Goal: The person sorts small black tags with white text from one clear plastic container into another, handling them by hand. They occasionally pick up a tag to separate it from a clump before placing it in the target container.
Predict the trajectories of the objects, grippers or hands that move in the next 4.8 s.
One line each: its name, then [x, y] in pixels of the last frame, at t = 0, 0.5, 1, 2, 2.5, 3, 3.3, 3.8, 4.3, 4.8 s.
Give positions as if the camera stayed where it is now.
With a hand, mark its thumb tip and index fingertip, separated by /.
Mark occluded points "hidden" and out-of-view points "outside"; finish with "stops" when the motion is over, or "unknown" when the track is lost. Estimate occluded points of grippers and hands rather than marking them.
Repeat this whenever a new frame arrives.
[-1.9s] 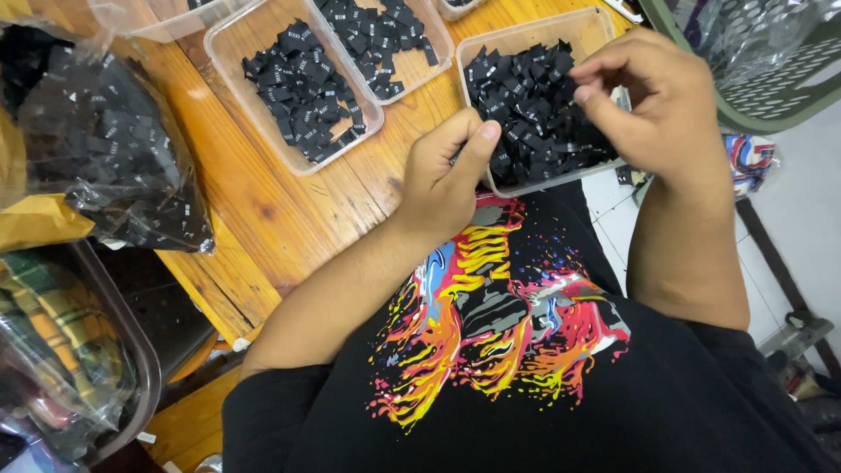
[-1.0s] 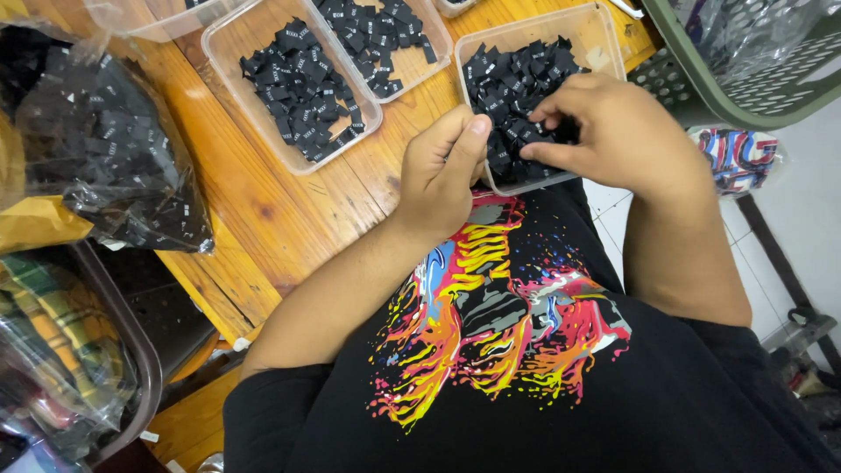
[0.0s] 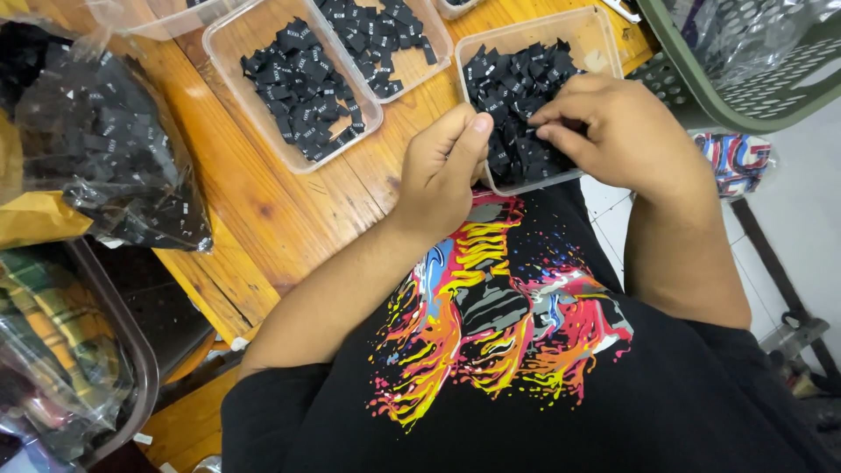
handful of small black tags: hidden hidden [476, 158] [486, 174] [486, 170] hidden hidden hidden hidden hidden
left hand: [483, 119]/[465, 162] [487, 118]/[467, 161] [515, 137]/[491, 172] [522, 158]/[491, 185] [518, 154]/[489, 184] [445, 100]/[446, 143] [447, 94]/[464, 133] [468, 104]/[462, 155] [474, 104]/[469, 156] [472, 109]/[467, 156]
right hand: [542, 131]/[533, 122] [559, 117]/[527, 93] [534, 110]/[532, 87] unknown

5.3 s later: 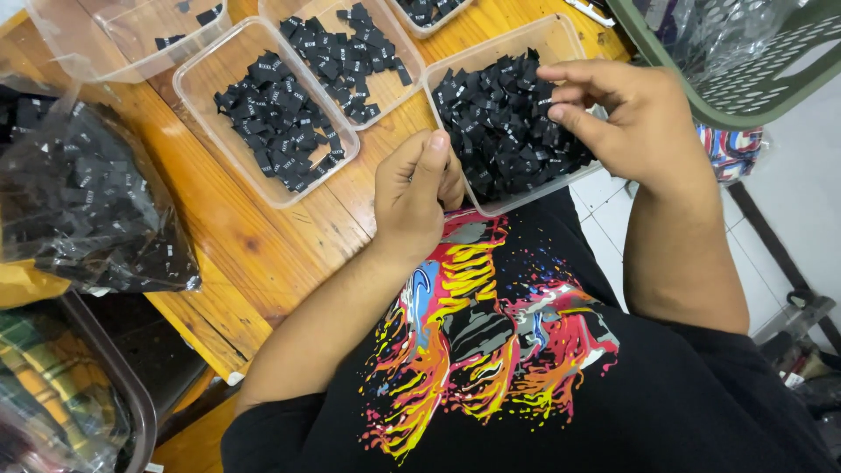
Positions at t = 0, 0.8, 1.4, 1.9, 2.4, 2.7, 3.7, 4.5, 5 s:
handful of small black tags: hidden hidden [430, 172] [438, 148] [277, 139] [257, 142] [238, 133] hidden hidden
left hand: [439, 138]/[438, 184] [439, 137]/[439, 182] [458, 139]/[458, 179] [449, 141]/[449, 154] [290, 125]/[282, 147] [265, 133]/[263, 153] [237, 119]/[250, 88] [448, 210]/[454, 199] [413, 192]/[426, 188]
right hand: [555, 108]/[546, 73] [557, 107]/[544, 71] [536, 124]/[539, 89] [462, 130]/[468, 113] [312, 125]/[299, 122] [280, 131]/[275, 132] [322, 109]/[289, 113] [496, 115]/[487, 84] [483, 162]/[473, 87]

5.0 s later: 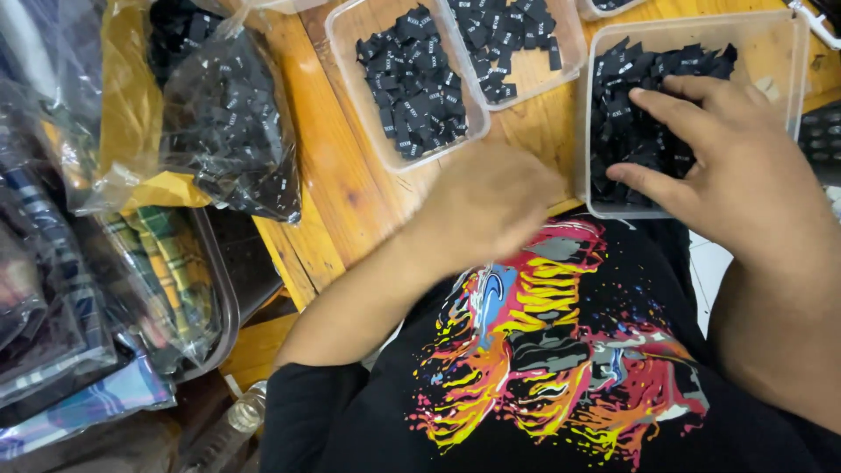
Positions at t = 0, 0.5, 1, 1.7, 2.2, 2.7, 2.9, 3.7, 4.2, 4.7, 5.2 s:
small black tag with white text: hidden hidden hidden [490, 135] outside hidden hidden hidden hidden hidden hidden
long black tag strip: hidden hidden hidden [480, 164] [446, 102] [446, 107] [438, 99] [399, 64] [405, 70] [543, 202] hidden
left hand: [545, 200]/[554, 196] [446, 93]/[445, 69] [438, 77]/[441, 78] [480, 139]/[481, 143] [431, 92]/[443, 77] [440, 100]/[448, 92] [390, 81]/[395, 78] [385, 81]/[371, 61] [390, 85]/[379, 70] [527, 206]/[535, 204] [544, 201]/[541, 201]
right hand: [619, 178]/[639, 92] [621, 175]/[635, 103] [623, 173]/[637, 105] [508, 147]/[498, 112] [658, 2]/[669, 2] outside outside [606, 153]/[626, 87] [610, 148]/[630, 93] [556, 208]/[549, 199] [690, 111]/[681, 108]

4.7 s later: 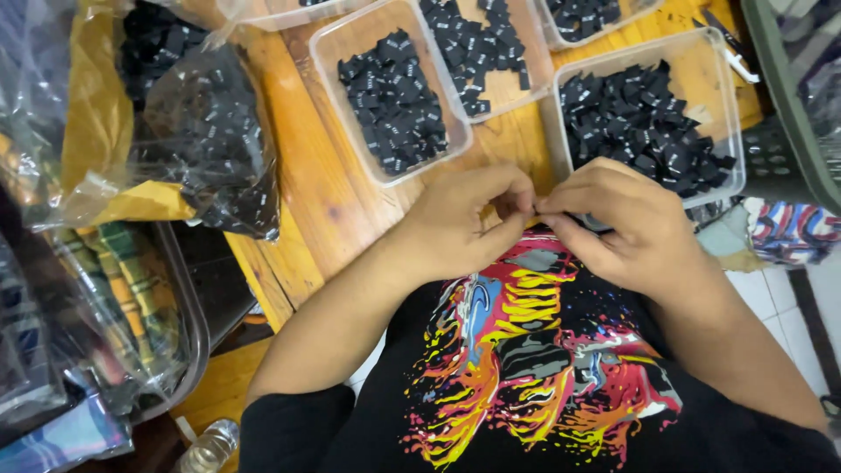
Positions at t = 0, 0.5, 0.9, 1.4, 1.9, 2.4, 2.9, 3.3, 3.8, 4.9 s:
clear square plastic container of black tags: [647, 126] [647, 126] [641, 138] [630, 142] stops
small black tag with white text: hidden hidden hidden hidden hidden hidden [699, 18] [683, 8] hidden hidden
left hand: [519, 214]/[527, 212] [531, 211]/[527, 211] [534, 214]/[537, 207] [543, 219]/[570, 188] [540, 217]/[567, 190] [538, 218]/[568, 188] [536, 218]/[568, 188] [537, 220]/[567, 191] [538, 220]/[572, 190] [609, 186]/[617, 181]
right hand: [547, 215]/[540, 208] [653, 131]/[647, 127] [574, 204]/[595, 117] [606, 186]/[592, 152] [632, 145]/[623, 97] [600, 184]/[603, 125] [704, 29]/[714, 29] [683, 24]/[682, 5] unknown

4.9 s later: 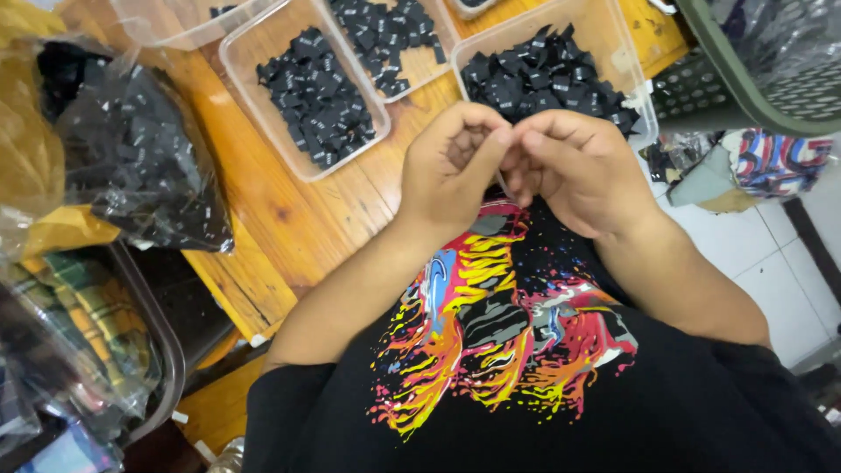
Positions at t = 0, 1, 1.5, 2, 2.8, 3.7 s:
small black tag with white text: hidden hidden [568, 95] [520, 130] [507, 124] [518, 122]
left hand: [505, 133]/[511, 127] [471, 122]/[475, 114] [475, 128]/[480, 117] [514, 145]/[517, 133] [495, 136]/[493, 115] [504, 142]/[499, 123]
right hand: [531, 141]/[513, 142] [602, 115]/[580, 81] [578, 97]/[567, 89] [534, 119]/[528, 110] [526, 136]/[521, 117] [533, 123]/[545, 114]

